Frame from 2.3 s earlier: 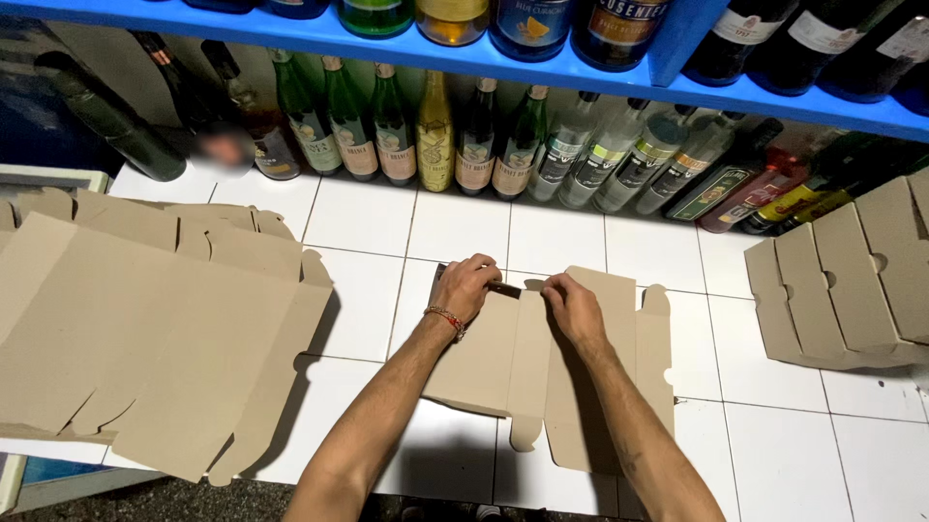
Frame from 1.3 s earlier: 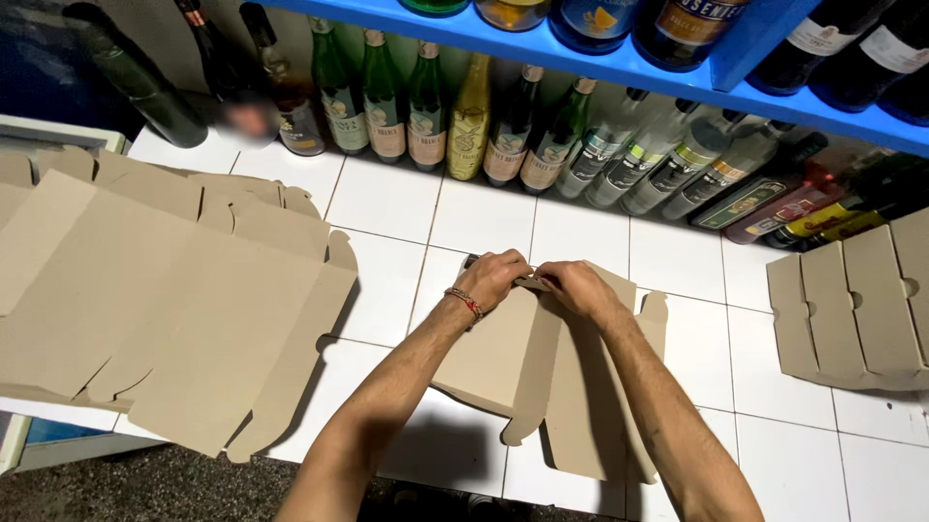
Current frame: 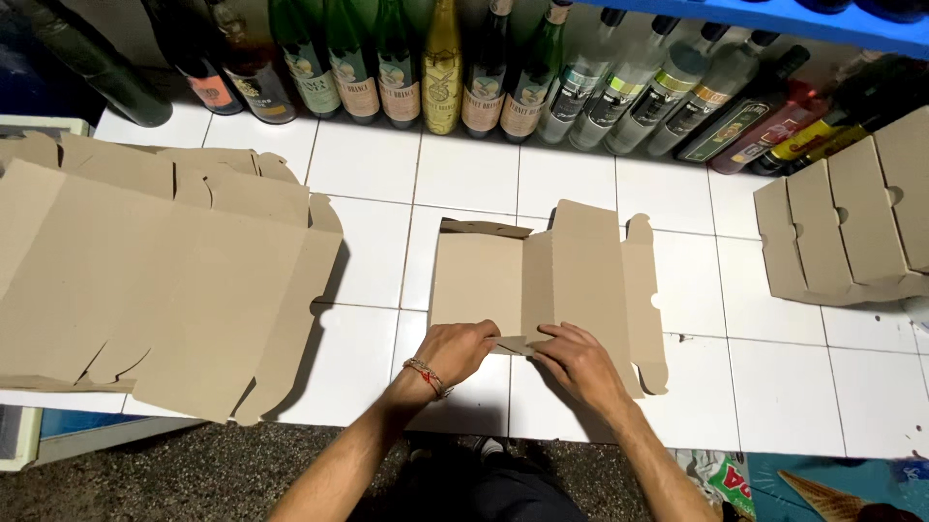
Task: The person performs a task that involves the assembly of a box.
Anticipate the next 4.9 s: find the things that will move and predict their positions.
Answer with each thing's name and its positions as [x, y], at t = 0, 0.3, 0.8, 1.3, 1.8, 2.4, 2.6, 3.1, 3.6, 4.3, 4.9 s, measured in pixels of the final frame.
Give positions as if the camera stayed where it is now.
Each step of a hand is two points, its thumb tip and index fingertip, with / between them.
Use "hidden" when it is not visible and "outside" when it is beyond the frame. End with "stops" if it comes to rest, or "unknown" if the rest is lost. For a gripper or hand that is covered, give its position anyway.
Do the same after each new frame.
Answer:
brown cardboard box: [546, 290] [543, 293] [536, 293] [539, 290] [547, 302] [549, 298] [547, 288] [548, 288] [539, 278] [523, 301] [525, 308]
left hand: [493, 342]/[494, 339] [494, 346]/[498, 345] [503, 347]/[505, 349] [499, 354]/[501, 348] [545, 382]/[549, 369] [516, 221]/[495, 221] [507, 213]/[495, 198] [490, 233]/[488, 222] [472, 251]/[481, 242] [461, 252]/[476, 247] [472, 241]/[468, 220]
right hand: [537, 359]/[532, 354] [528, 355]/[526, 351] [518, 349]/[517, 345] [521, 358]/[529, 345] [611, 395]/[590, 414] [652, 317]/[658, 310] [661, 302]/[667, 288] [723, 286]/[682, 253] [599, 193]/[629, 141] [503, 207]/[490, 206] [493, 215]/[477, 210]

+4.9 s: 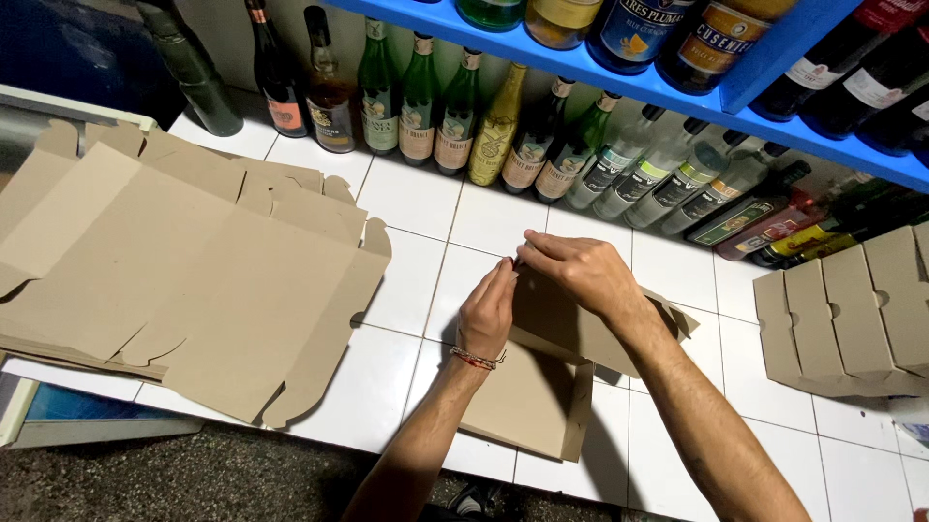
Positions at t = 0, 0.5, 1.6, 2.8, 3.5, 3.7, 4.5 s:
brown cardboard box: [555, 348] [555, 334] [576, 333] [585, 356] [572, 358] [573, 358] [577, 340]
left hand: [512, 280]/[512, 261] [491, 278]/[495, 260] [648, 280]/[673, 274] [623, 270]/[642, 280] [634, 293]/[647, 291] [631, 278]/[642, 231] [499, 340]/[526, 295]
right hand: [538, 259]/[523, 253] [634, 334]/[705, 316] [653, 307]/[660, 309] [643, 323]/[640, 307] [637, 318]/[645, 317] [640, 322]/[650, 322] [638, 354]/[652, 327]

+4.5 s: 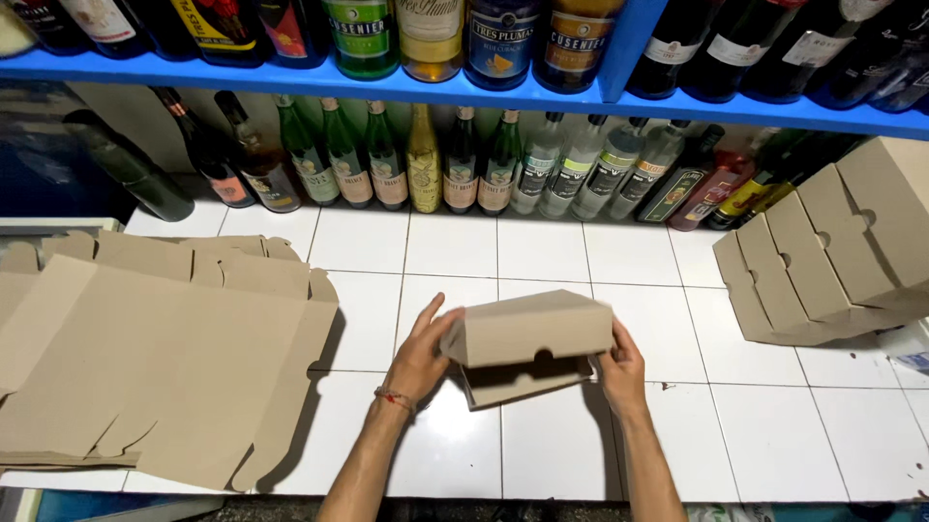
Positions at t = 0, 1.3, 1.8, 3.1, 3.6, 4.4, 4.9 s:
brown cardboard box: [528, 341] [494, 345] [484, 357] [465, 351] [549, 391] [854, 445] [830, 407]
left hand: [447, 357]/[464, 309] [434, 364]/[421, 349] [438, 385]/[414, 364] [382, 392]/[382, 384] [469, 401]/[472, 383] [548, 416]/[554, 417] [611, 420]/[610, 427]
right hand: [596, 342]/[606, 313] [589, 356]/[567, 358] [556, 357]/[548, 380] [515, 371]/[512, 376] [605, 436]/[628, 431] [880, 509]/[874, 513] [858, 467]/[860, 482]

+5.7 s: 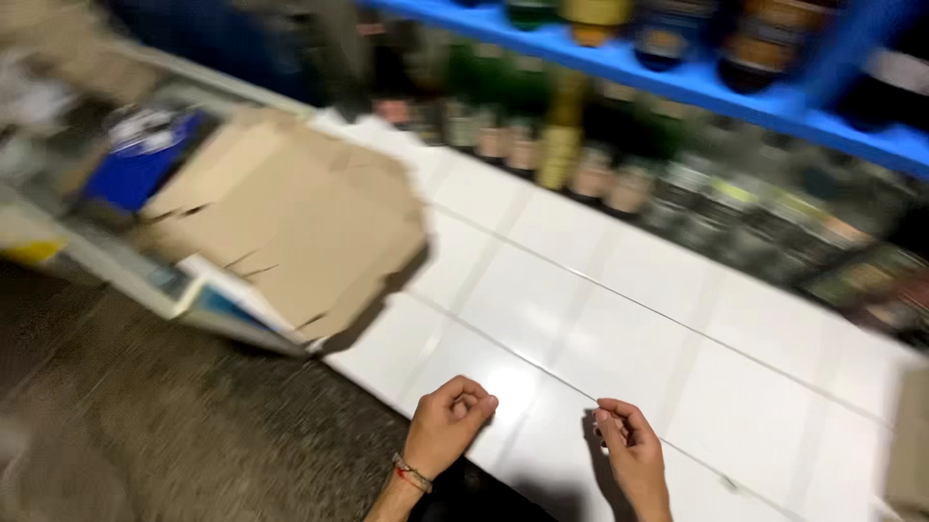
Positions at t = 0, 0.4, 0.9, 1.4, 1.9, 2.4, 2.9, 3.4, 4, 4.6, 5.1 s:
brown cardboard box: [290, 225] [290, 225] [164, 207] [216, 210] [351, 292] [441, 331] [580, 357] [576, 329] [579, 341] [593, 345] [601, 342]
left hand: [491, 400]/[484, 408] [308, 344]/[309, 349] [232, 332]/[247, 330] [243, 327]/[257, 328] [291, 335]/[305, 354] [365, 305]/[394, 303] [447, 302]/[469, 322] [508, 288]/[509, 253] [501, 300]/[515, 267] [515, 267]/[537, 241] [517, 263]/[539, 249]
right hand: [603, 416]/[601, 407] [425, 364]/[425, 356] [344, 296]/[353, 316] [375, 291]/[392, 275] [487, 402]/[513, 381] [642, 501]/[660, 480] [686, 465]/[696, 458] [665, 430]/[724, 450] [594, 267]/[600, 254] [592, 281]/[588, 274] [578, 281]/[576, 273]

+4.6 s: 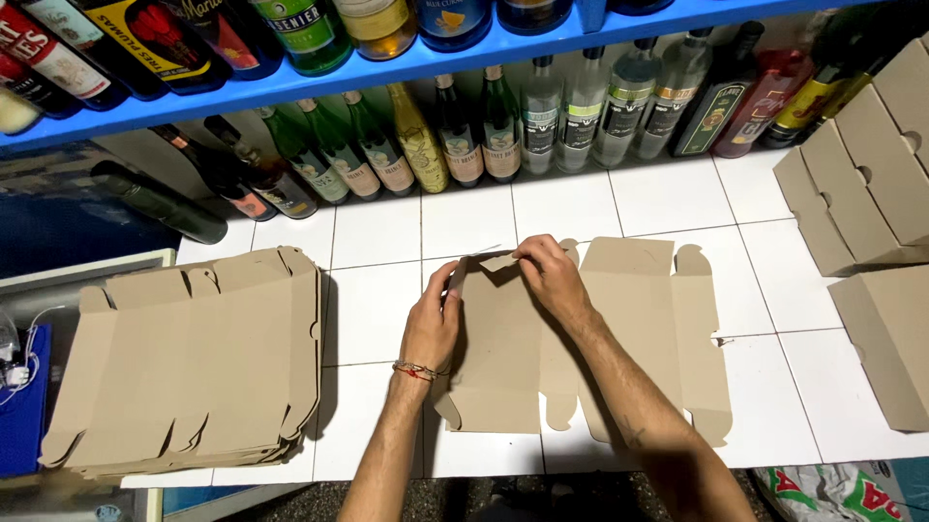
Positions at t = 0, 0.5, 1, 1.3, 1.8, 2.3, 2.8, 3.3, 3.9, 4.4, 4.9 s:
brown cardboard box: [560, 342] [566, 335] [571, 330] [574, 326] [563, 315] [561, 316] [560, 331] [559, 332] [549, 327] [528, 334] [530, 333]
left hand: [450, 295]/[454, 260] [450, 288]/[461, 264] [462, 286]/[473, 270] [463, 283]/[474, 269] [476, 369]/[447, 333] [443, 377]/[460, 367] [448, 373]/[455, 365] [463, 365]/[459, 372] [460, 364]/[457, 365] [434, 381]/[428, 369] [474, 392]/[475, 381]
right hand: [522, 261]/[515, 257] [510, 268]/[504, 263] [503, 271]/[496, 268] [497, 273]/[489, 269] [497, 293]/[482, 270] [494, 410]/[484, 383] [492, 361]/[495, 363] [498, 357]/[497, 361] [494, 363]/[492, 359] [556, 408]/[558, 377] [506, 416]/[508, 402]

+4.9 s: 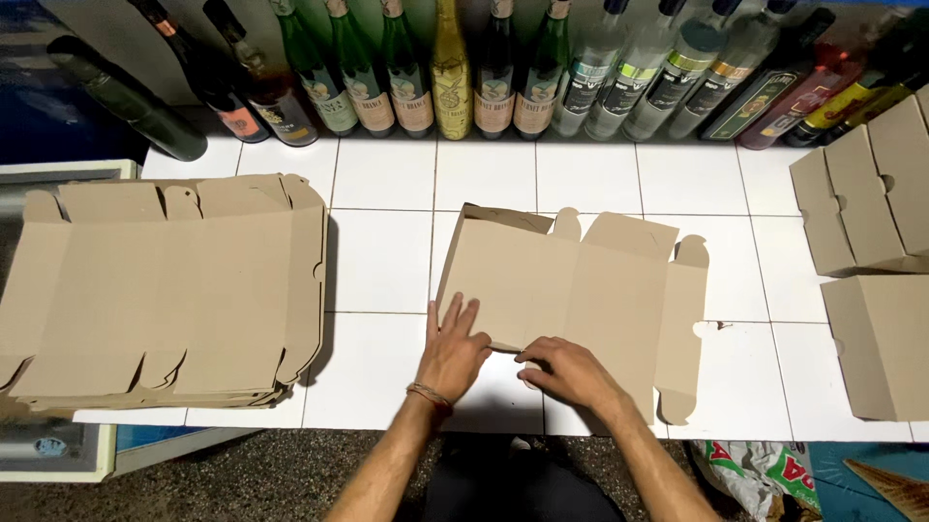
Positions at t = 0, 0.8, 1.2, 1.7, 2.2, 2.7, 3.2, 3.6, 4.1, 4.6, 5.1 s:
brown cardboard box: [556, 299] [548, 309] [550, 300] [547, 300] [540, 309] [529, 300] [527, 290] [518, 287] stops
left hand: [488, 352]/[488, 341] [482, 238]/[487, 210] [488, 233]/[500, 232] [501, 231]/[511, 230] [491, 232]/[500, 235] [485, 349]/[491, 335] [490, 355]/[487, 359] [491, 354]/[489, 357] stops
right hand: [520, 378]/[520, 365] [552, 246]/[565, 225] [557, 236]/[546, 225] [548, 230]/[529, 221] [537, 237]/[525, 226] [540, 376]/[525, 357] [535, 367]/[536, 363] [531, 354]/[534, 352] [525, 353]/[532, 351] [520, 353]/[528, 354] [512, 353]/[524, 354]

